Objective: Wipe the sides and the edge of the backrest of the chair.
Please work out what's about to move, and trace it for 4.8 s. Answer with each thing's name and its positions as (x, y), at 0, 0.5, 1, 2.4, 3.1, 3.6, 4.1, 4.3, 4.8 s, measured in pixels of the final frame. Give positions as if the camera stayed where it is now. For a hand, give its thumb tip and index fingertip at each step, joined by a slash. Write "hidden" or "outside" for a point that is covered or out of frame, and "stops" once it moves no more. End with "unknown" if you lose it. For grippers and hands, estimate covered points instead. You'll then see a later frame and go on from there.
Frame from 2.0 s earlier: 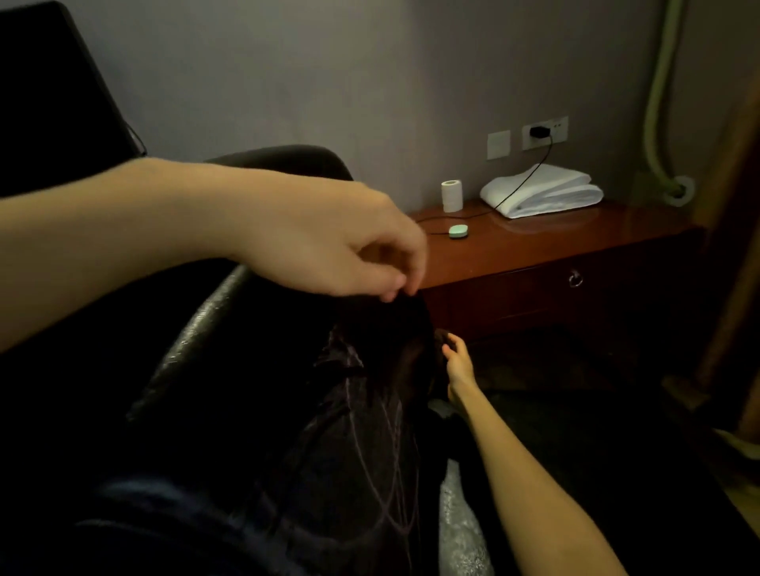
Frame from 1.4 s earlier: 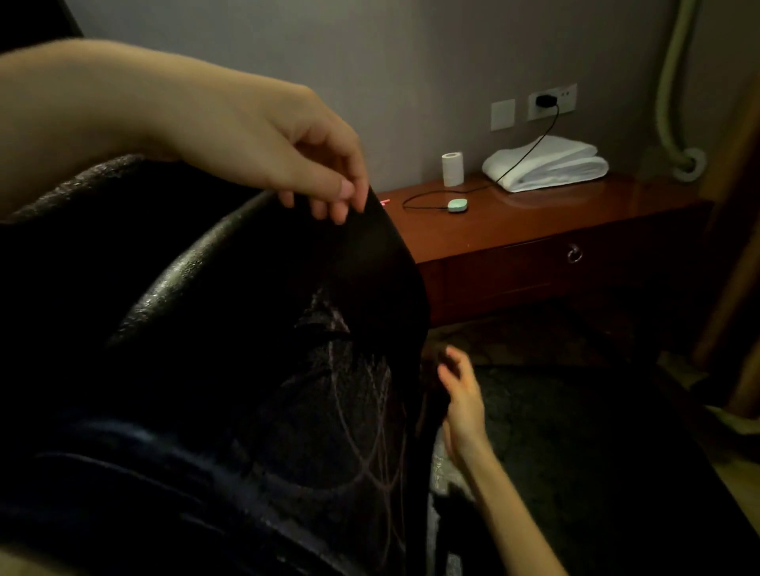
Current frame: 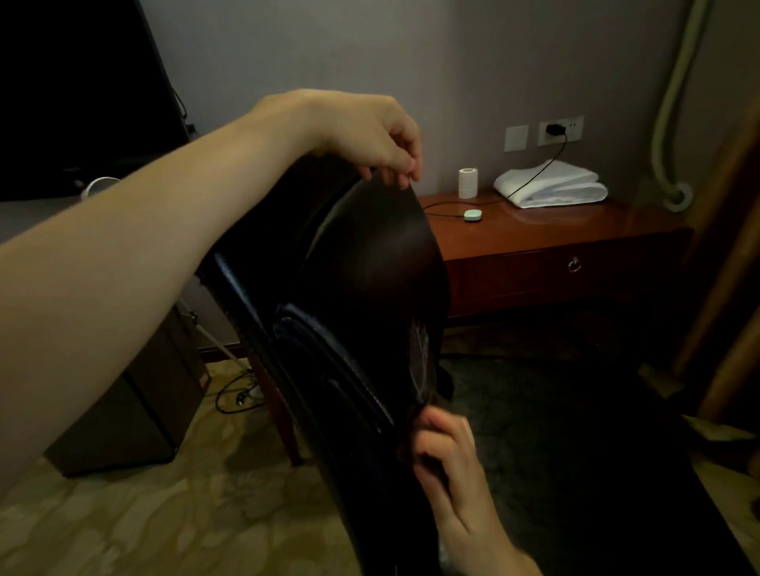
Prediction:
black leather office chair: (374, 386) (375, 379) (375, 371) (420, 434) (429, 449) (401, 366) (415, 341) (415, 334) (425, 335)
dark brown cloth: (422, 445) (390, 424) (410, 291) (480, 442) (499, 519) (427, 393) (484, 334) (463, 327) (358, 321)
left hand: (412, 164)/(421, 179) (410, 166)/(418, 180) (401, 165)/(407, 182) (476, 187)/(488, 202) (361, 545)/(328, 515) (342, 443)/(340, 428) (329, 357)/(326, 352) (329, 342)/(325, 337) (330, 339)/(329, 331)
right hand: (421, 448)/(407, 433) (387, 438)/(376, 419) (415, 290)/(411, 276) (472, 433)/(465, 413) (486, 501)/(487, 480) (420, 397)/(418, 380) (485, 328)/(489, 317) (459, 325)/(461, 315) (360, 334)/(357, 310)

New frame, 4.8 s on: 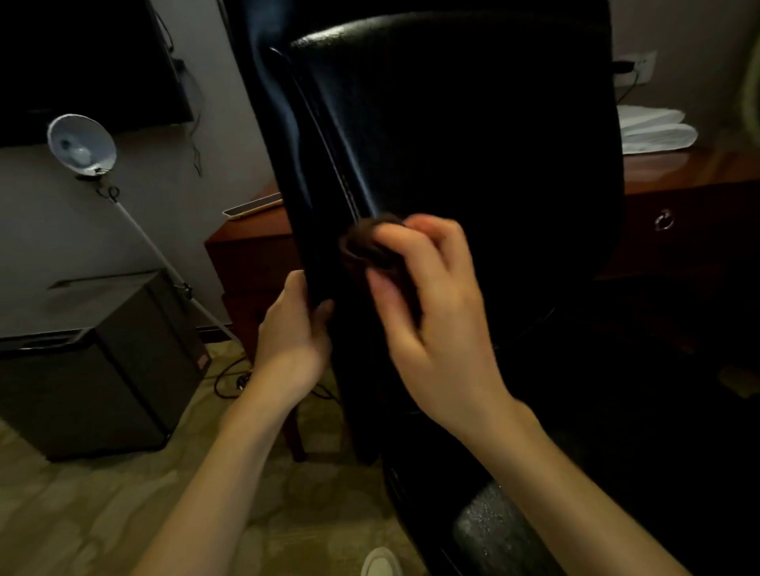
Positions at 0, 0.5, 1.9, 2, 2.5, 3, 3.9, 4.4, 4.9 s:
black leather office chair: (481, 291) (440, 299) (479, 304) (488, 302) (507, 277) (529, 272) (559, 303) (565, 301) (546, 311)
dark brown cloth: (374, 249) (356, 277) (440, 348) (442, 370) (413, 312) (451, 291) (450, 312) (589, 316) (439, 332)
left hand: (330, 296)/(329, 283) (315, 335)/(324, 318) (335, 352)/(329, 345) (339, 341)/(333, 332) (354, 309)/(353, 289) (372, 287)/(374, 275) (414, 306)/(417, 310) (410, 311)/(420, 311) (402, 316)/(409, 317)
right hand: (377, 272)/(372, 230) (332, 330)/(330, 267) (431, 373)/(428, 348) (429, 389)/(424, 362) (406, 340)/(394, 315) (449, 310)/(442, 285) (446, 331)/(429, 324) (590, 329)/(565, 311) (461, 349)/(437, 347)

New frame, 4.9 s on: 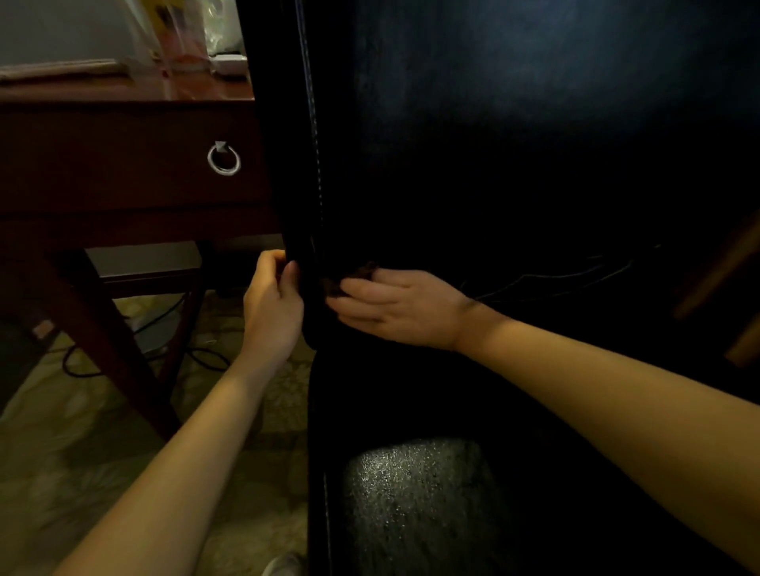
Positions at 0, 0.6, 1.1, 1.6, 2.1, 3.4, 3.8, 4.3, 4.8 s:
black leather office chair: (511, 249) (515, 249) (504, 258) (501, 262) (503, 249) (562, 221) (539, 230) (541, 222) (591, 237)
dark brown cloth: (353, 283) (441, 285) (417, 291) (327, 300) (588, 280) outside (718, 301) (556, 272) (739, 312)
left hand: (294, 257)/(304, 259) (288, 261)/(301, 264) (286, 264)/(299, 263) (284, 261)/(291, 265) (288, 260)/(300, 258) (519, 353)/(507, 295) (504, 370)/(496, 318) (514, 368)/(506, 317) (522, 366)/(524, 316)
right hand: (384, 308)/(350, 304) (442, 314)/(418, 310) (443, 319)/(424, 317) (362, 345)/(333, 340) (597, 315)/(560, 293) outside (700, 337)/(694, 294) (571, 317)/(541, 319) outside/(709, 327)

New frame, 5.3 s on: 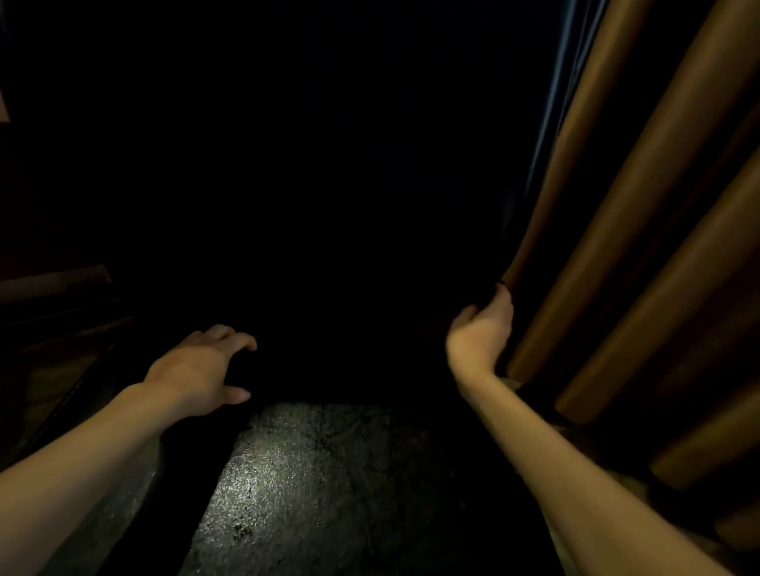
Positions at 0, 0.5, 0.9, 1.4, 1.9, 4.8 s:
black leather office chair: (303, 249) (254, 246) (241, 243) (243, 240) (241, 233) outside
dark brown cloth: (484, 297) (383, 309) (439, 257) (429, 284) (420, 287) (272, 299)
left hand: (252, 391)/(260, 337) (231, 401)/(230, 346) (227, 403)/(222, 347) (226, 400)/(223, 346) (231, 396)/(226, 340) outside
right hand: (476, 304)/(495, 280) (391, 309)/(396, 282) (433, 264)/(456, 241) (423, 287)/(429, 274) (420, 282)/(422, 254) (270, 320)/(260, 297)

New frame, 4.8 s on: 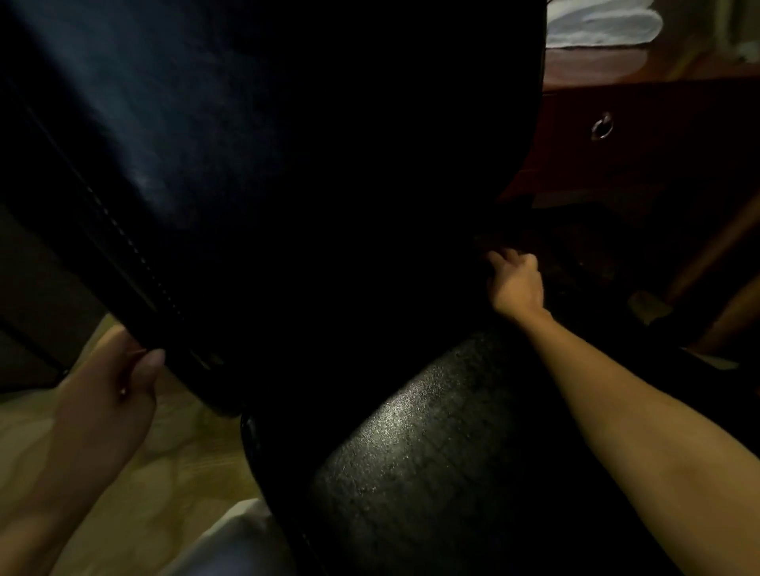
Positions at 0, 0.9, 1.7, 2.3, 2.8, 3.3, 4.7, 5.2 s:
black leather office chair: (344, 249) (376, 242) (365, 268) (349, 272) (355, 299) (443, 219) (746, 267) (652, 320)
dark brown cloth: (499, 255) (451, 309) outside outside outside hidden hidden hidden
left hand: (155, 349)/(164, 336) (168, 329)/(176, 322) (99, 450)/(103, 452) outside outside unknown
right hand: (494, 273)/(487, 251) (454, 329)/(435, 302) outside outside outside unknown

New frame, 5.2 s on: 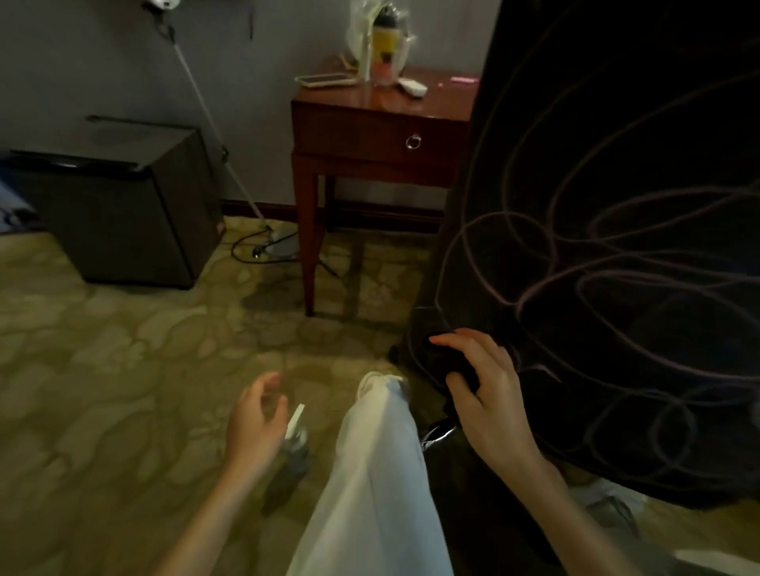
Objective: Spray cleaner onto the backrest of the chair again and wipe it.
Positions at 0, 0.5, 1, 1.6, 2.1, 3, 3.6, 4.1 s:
dark brown cloth: (451, 362) (394, 344) (392, 344) (539, 384) outside hidden hidden hidden
spray bottle with white nozzle: (296, 445) (294, 428) (303, 427) (362, 358) hidden hidden outside outside
left hand: (282, 397)/(278, 373) (300, 426)/(287, 418) (309, 427)/(301, 416) (383, 322)/(375, 296) unknown
right hand: (451, 370)/(430, 337) (400, 352)/(382, 327) (401, 354)/(381, 330) (533, 395)/(515, 346) outside unknown

